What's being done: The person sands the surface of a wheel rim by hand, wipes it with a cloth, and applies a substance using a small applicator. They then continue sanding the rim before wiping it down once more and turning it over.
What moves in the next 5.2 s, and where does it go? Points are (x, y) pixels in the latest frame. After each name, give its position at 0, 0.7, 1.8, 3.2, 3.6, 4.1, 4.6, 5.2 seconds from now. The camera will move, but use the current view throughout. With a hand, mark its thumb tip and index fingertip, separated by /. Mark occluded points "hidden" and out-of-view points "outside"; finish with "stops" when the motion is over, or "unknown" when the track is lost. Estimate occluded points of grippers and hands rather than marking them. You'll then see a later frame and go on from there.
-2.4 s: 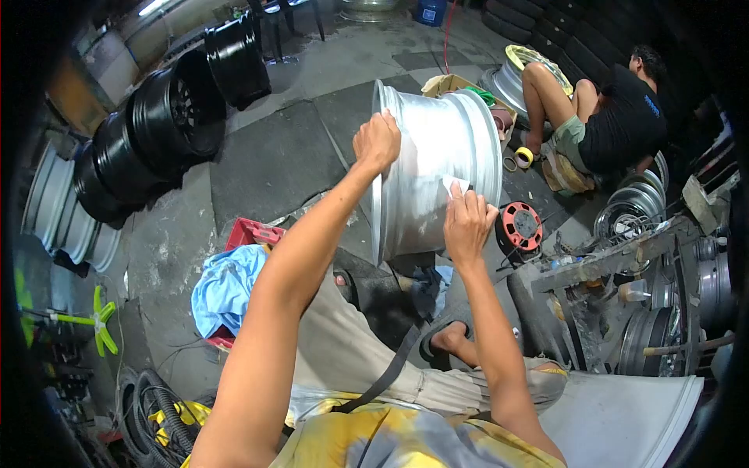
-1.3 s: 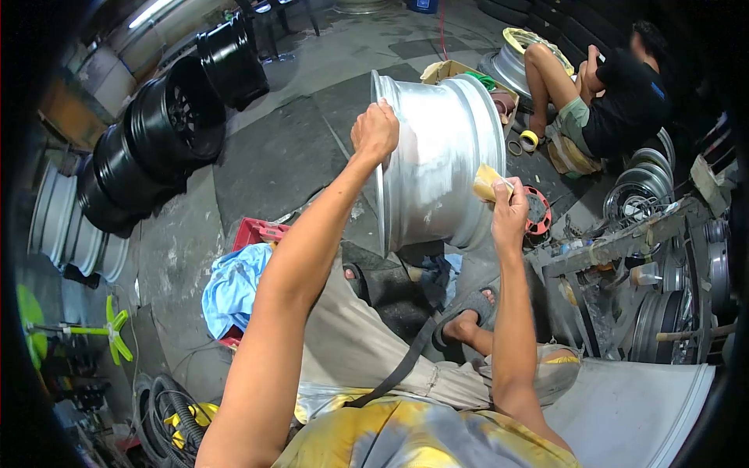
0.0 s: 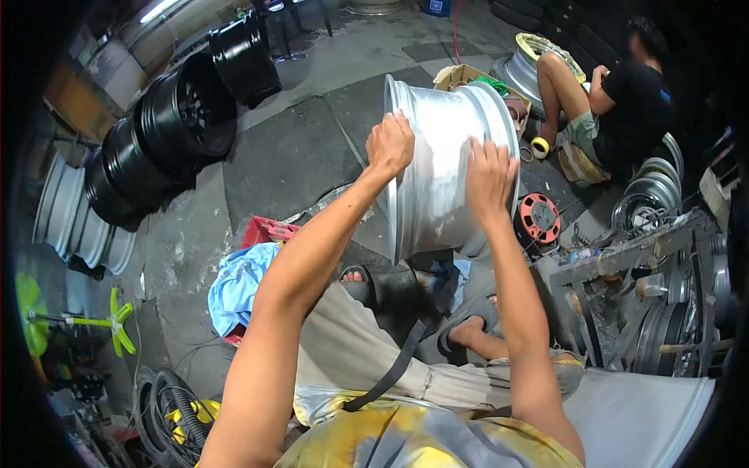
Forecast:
folded piece of sandpaper: (473, 145) (480, 169) (430, 142) (424, 215) (432, 197) (443, 218) (455, 193) (456, 207)
right hand: (472, 156)/(475, 140) (483, 179)/(483, 167) (428, 157)/(427, 138) (424, 227)/(425, 205) (433, 212)/(433, 188) (446, 230)/(444, 209) (454, 214)/(456, 189) (457, 219)/(457, 196)

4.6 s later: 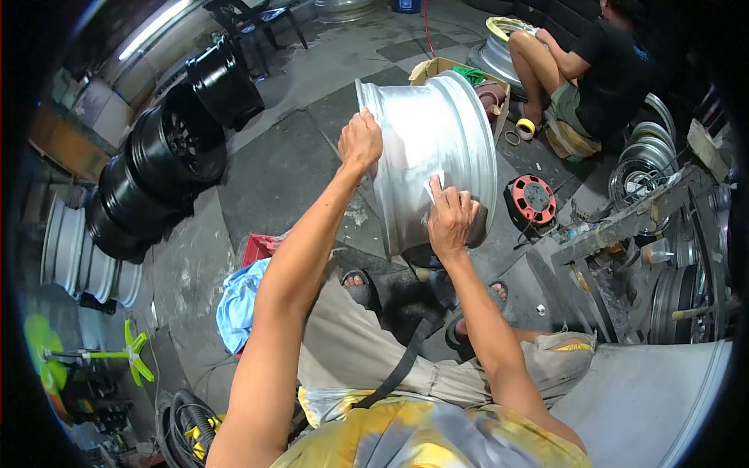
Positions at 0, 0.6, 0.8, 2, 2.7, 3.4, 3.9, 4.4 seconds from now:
folded piece of sandpaper: (434, 185) (438, 199) (425, 200) (440, 176) (423, 141) (431, 172) (439, 236) (478, 273)
right hand: (438, 206)/(434, 181) (441, 211)/(437, 188) (431, 212)/(427, 191) (445, 187)/(441, 166) (426, 152)/(422, 132) (430, 176)/(435, 171) (437, 240)/(443, 237) (477, 272)/(482, 272)

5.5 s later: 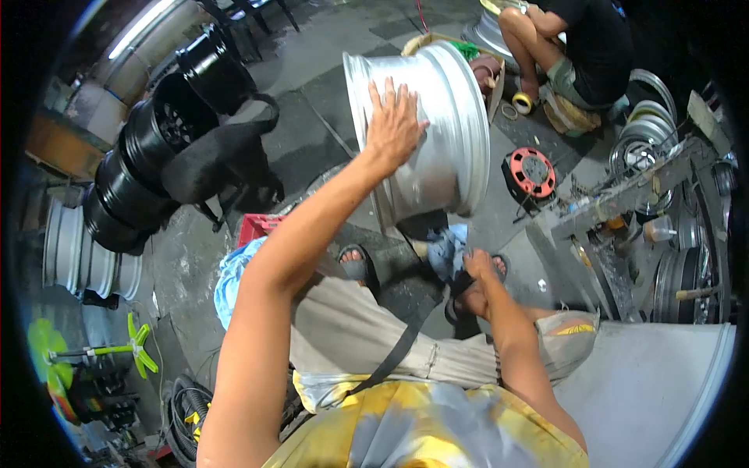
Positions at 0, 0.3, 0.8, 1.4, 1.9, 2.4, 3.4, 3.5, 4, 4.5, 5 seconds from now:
folded piece of sandpaper: (467, 254) (466, 249) (467, 246) (469, 250) (520, 187) (424, 141) (412, 112) (408, 99) (407, 147) (412, 113) (400, 131)
left hand: (427, 122)/(413, 91) (430, 124)/(426, 97) (415, 123)/(414, 100) (425, 128)/(424, 103) (460, 181)/(454, 142) (340, 74)/(333, 77) (356, 82)/(363, 101) (354, 83)/(360, 102) (351, 85)/(362, 103) (353, 90)/(380, 116) (354, 91)/(379, 122)
right hand: (464, 257)/(472, 256) (462, 253)/(470, 250) (461, 251)/(470, 246) (466, 250)/(471, 250) (521, 188)/(520, 195) (421, 152)/(421, 130) (411, 121)/(412, 110) (409, 113)/(408, 102) (413, 163)/(403, 145) (414, 122)/(412, 105) (408, 140)/(403, 121)

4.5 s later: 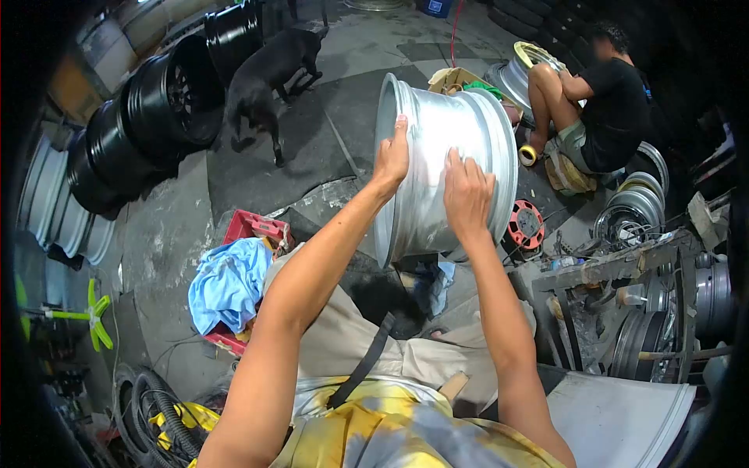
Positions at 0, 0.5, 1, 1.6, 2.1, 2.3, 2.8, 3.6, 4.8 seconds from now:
folded piece of sandpaper: (452, 158) (436, 173) (436, 185) (455, 204) (452, 145) hidden hidden hidden hidden
left hand: (398, 116)/(411, 147) (400, 119)/(410, 154) (399, 126)/(414, 160) (398, 126)/(415, 156) (402, 133)/(411, 168) (401, 132)/(411, 168) (400, 131)/(410, 167) (401, 132)/(414, 166) (400, 130)/(407, 170)
right hand: (451, 168)/(453, 150) (442, 184)/(442, 164) (438, 200)/(435, 179) (453, 214)/(455, 194) (452, 155)/(453, 141) (448, 158)/(445, 147) (442, 152)/(437, 142) (474, 194)/(478, 177) (481, 156)/(479, 147)

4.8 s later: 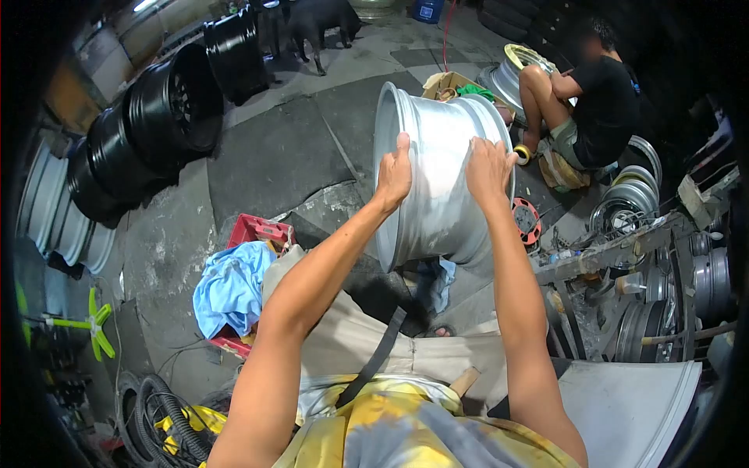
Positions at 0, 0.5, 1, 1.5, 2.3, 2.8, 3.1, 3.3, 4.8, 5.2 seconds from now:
folded piece of sandpaper: hidden hidden hidden (465, 253) (491, 157) (500, 212) (503, 247) (513, 251) (510, 228) (511, 230)
left hand: (401, 131)/(409, 169) (400, 130)/(411, 166) (403, 133)/(410, 171) (400, 121)/(411, 144) (395, 121)/(411, 156) (396, 119)/(406, 155) (414, 117)/(405, 113) (459, 153)/(473, 127) (406, 120)/(400, 128) (386, 119)/(422, 133)
right hand: (478, 154)/(475, 145) (481, 172)/(480, 157) (479, 165)/(478, 154) (463, 265)/(463, 250) (493, 169)/(494, 151) (494, 186)/(495, 164) (495, 256)/(497, 244) (506, 256)/(511, 246) (500, 229)/(509, 230) (509, 227)/(514, 224)

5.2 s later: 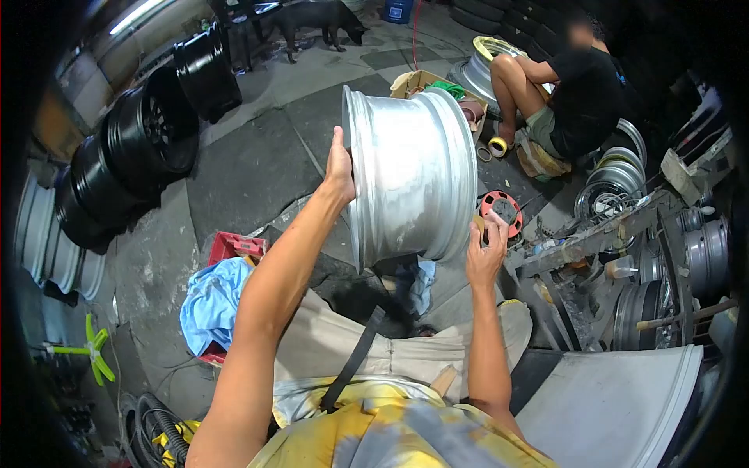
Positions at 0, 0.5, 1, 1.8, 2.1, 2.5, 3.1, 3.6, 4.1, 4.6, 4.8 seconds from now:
folded piece of sandpaper: (480, 226) (470, 201) (456, 169) (459, 182) (458, 184) (452, 175) (461, 153) (461, 228) hidden hidden hidden
left hand: (339, 126)/(379, 135) (346, 128)/(374, 133) (365, 132)/(380, 158) (365, 135)/(377, 165) (365, 135)/(378, 164) (364, 130)/(377, 158) (364, 129)/(381, 156) (355, 117)/(380, 140) (359, 121)/(377, 146) (358, 119)/(375, 146) (359, 125)/(373, 153)
right hand: (477, 223)/(482, 219) (469, 203)/(480, 193) (458, 177)/(459, 163) (460, 182)/(461, 173) (455, 191)/(459, 179) (453, 184)/(454, 166) (460, 164)/(465, 148) (462, 235)/(463, 219) (424, 147)/(426, 132) (431, 168)/(432, 152) (424, 142)/(427, 129)

